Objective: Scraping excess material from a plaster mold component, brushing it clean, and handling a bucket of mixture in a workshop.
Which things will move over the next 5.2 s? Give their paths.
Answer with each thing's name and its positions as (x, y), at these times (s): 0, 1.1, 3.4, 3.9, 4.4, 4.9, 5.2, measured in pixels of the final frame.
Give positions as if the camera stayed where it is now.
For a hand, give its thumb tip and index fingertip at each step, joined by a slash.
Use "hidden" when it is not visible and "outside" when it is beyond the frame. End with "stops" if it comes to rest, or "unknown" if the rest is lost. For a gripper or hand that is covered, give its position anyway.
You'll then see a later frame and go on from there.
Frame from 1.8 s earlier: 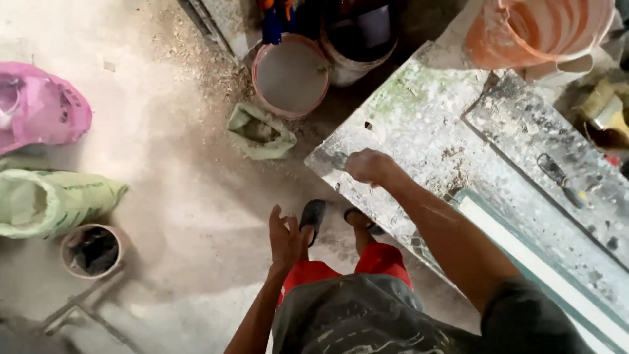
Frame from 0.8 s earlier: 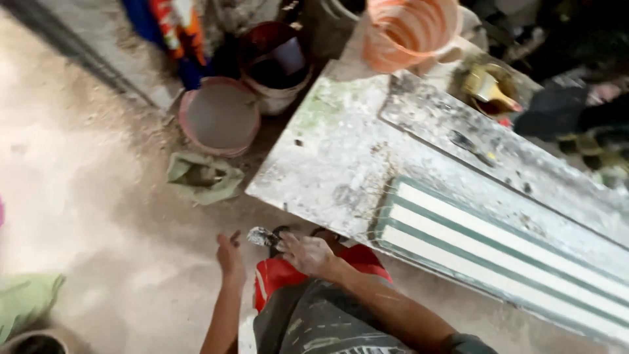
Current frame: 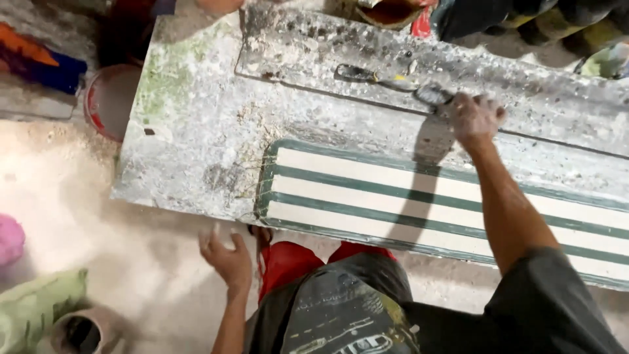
wooden-handled metal scraper: (442, 98) (477, 92) stops
red plastic hand brush: hidden outside outside (521, 203) outside (444, 243) outside
left hand: (236, 235)/(222, 225) (389, 218)/(369, 187) (431, 249)/(404, 207) (431, 227)/(435, 205) (280, 286)/(268, 277) (305, 247)/(285, 238) (278, 287)/(260, 285)
right hand: (452, 115)/(452, 103) (518, 247)/(539, 241) outside (426, 204)/(428, 193) (628, 262)/outside (364, 215)/(365, 199) (616, 186)/outside

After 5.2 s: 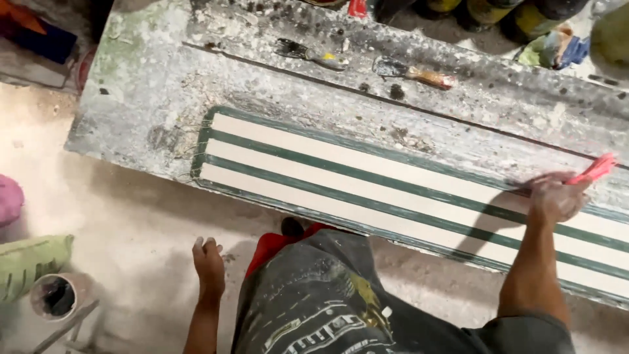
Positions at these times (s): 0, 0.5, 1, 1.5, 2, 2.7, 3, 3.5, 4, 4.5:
red plastic hand brush: (593, 171) (244, 94) (253, 86) (191, 132) (241, 81) (124, 28) (163, 71) (169, 119) (176, 165) (153, 186)
left hand: (209, 237)/(198, 237) (160, 162)/(147, 155) (137, 133)/(117, 111) (133, 123)/(119, 102) (123, 116)/(101, 96) (115, 113)/(95, 96) (108, 115)/(87, 95) (113, 115)/(99, 94) (121, 123)/(108, 99) (125, 123)/(111, 99)
right hand: (552, 173)/(576, 171) (236, 123)/(248, 96) (259, 105)/(250, 95) (172, 147)/(192, 130) (227, 93)/(252, 87) (142, 49)/(126, 28) (165, 98)/(172, 78) (156, 147)/(164, 122) (159, 188)/(169, 167) (141, 206)/(156, 186)

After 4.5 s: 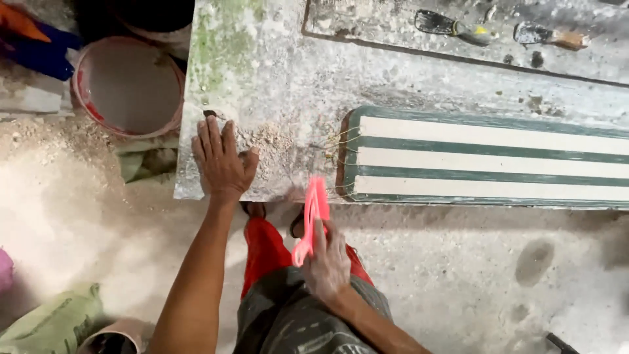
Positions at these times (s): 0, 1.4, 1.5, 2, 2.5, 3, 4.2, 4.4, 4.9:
red plastic hand brush: (313, 214) (317, 100) (289, 110) (277, 89) (218, 114) (251, 150) (278, 161) (206, 166) (180, 177)
left hand: (259, 148)/(230, 121) (243, 155)/(228, 127) (241, 155)/(227, 127) (244, 161)/(227, 132) (225, 150)/(204, 129) (240, 148)/(229, 125) (201, 153)/(195, 130) (187, 149)/(195, 135) (75, 181)/(86, 196)
right hand: (309, 241)/(319, 214) (301, 129)/(313, 110) (285, 134)/(293, 113) (283, 117)/(284, 90) (231, 138)/(224, 115) (252, 186)/(251, 165) (268, 194)/(279, 178) (192, 199)/(207, 187) (175, 197)/(176, 203)

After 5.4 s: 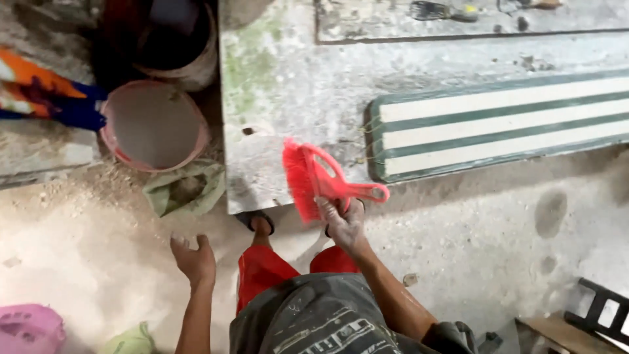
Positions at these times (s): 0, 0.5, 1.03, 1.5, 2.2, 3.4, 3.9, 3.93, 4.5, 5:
red plastic hand brush: (316, 180) (516, 146) (607, 123) (575, 71) outside outside outside outside outside outside
left hand: (201, 234)/(171, 237) (356, 176)/(343, 165) (431, 139)/(391, 125) (417, 147)/(375, 136) (505, 94)/(478, 89) (580, 111)/(548, 104) (611, 104)/(565, 101) (609, 104)/(564, 101) outside/(621, 100) outside
right hand: (321, 195)/(325, 211) (508, 165)/(516, 162) (579, 142)/(593, 134) (585, 75)/(578, 78) outside outside outside outside outside outside

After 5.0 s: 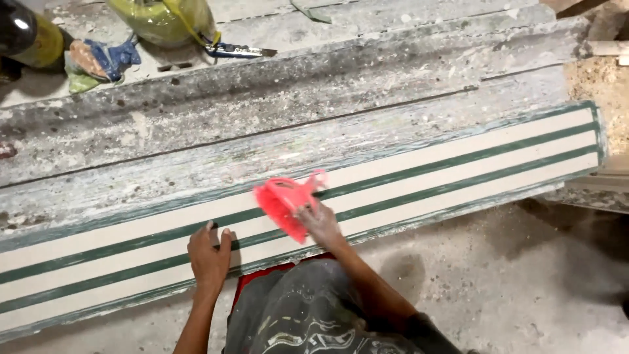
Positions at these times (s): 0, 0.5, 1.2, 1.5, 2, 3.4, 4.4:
red plastic hand brush: (288, 202) (305, 208) (305, 216) (419, 202) (261, 221) (414, 212) (296, 153)
left hand: (229, 234)/(213, 226) (265, 242)/(218, 218) (251, 236)/(221, 214) (236, 264)/(224, 242) (170, 319)/(166, 324) (258, 195)/(235, 184) (246, 207)/(232, 190)
right hand: (300, 206)/(303, 195) (322, 214)/(321, 201) (340, 220)/(336, 218) (422, 219)/(416, 218) (279, 229)/(281, 225) (409, 224)/(415, 223) (304, 161)/(315, 156)

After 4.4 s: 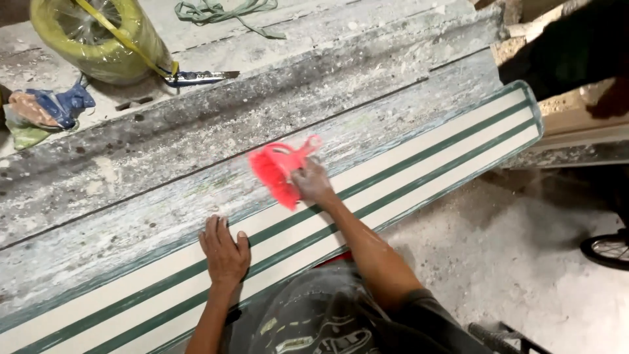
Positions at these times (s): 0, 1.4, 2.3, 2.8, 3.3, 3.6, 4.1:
red plastic hand brush: (281, 169) (463, 103) (557, 116) (582, 124) (442, 82) (336, 91) (309, 91)
left hand: (242, 233)/(225, 218) (309, 178)/(292, 176) (304, 183)/(298, 177) (303, 184)/(286, 182) (334, 237)/(307, 239) (336, 331)/(326, 345) (290, 332)/(280, 336)
right hand: (291, 175)/(299, 168) (475, 118)/(474, 120) (556, 130)/(553, 128) (568, 138)/(569, 131) (446, 90)/(452, 91) (345, 94)/(345, 98) (356, 158)/(358, 149)

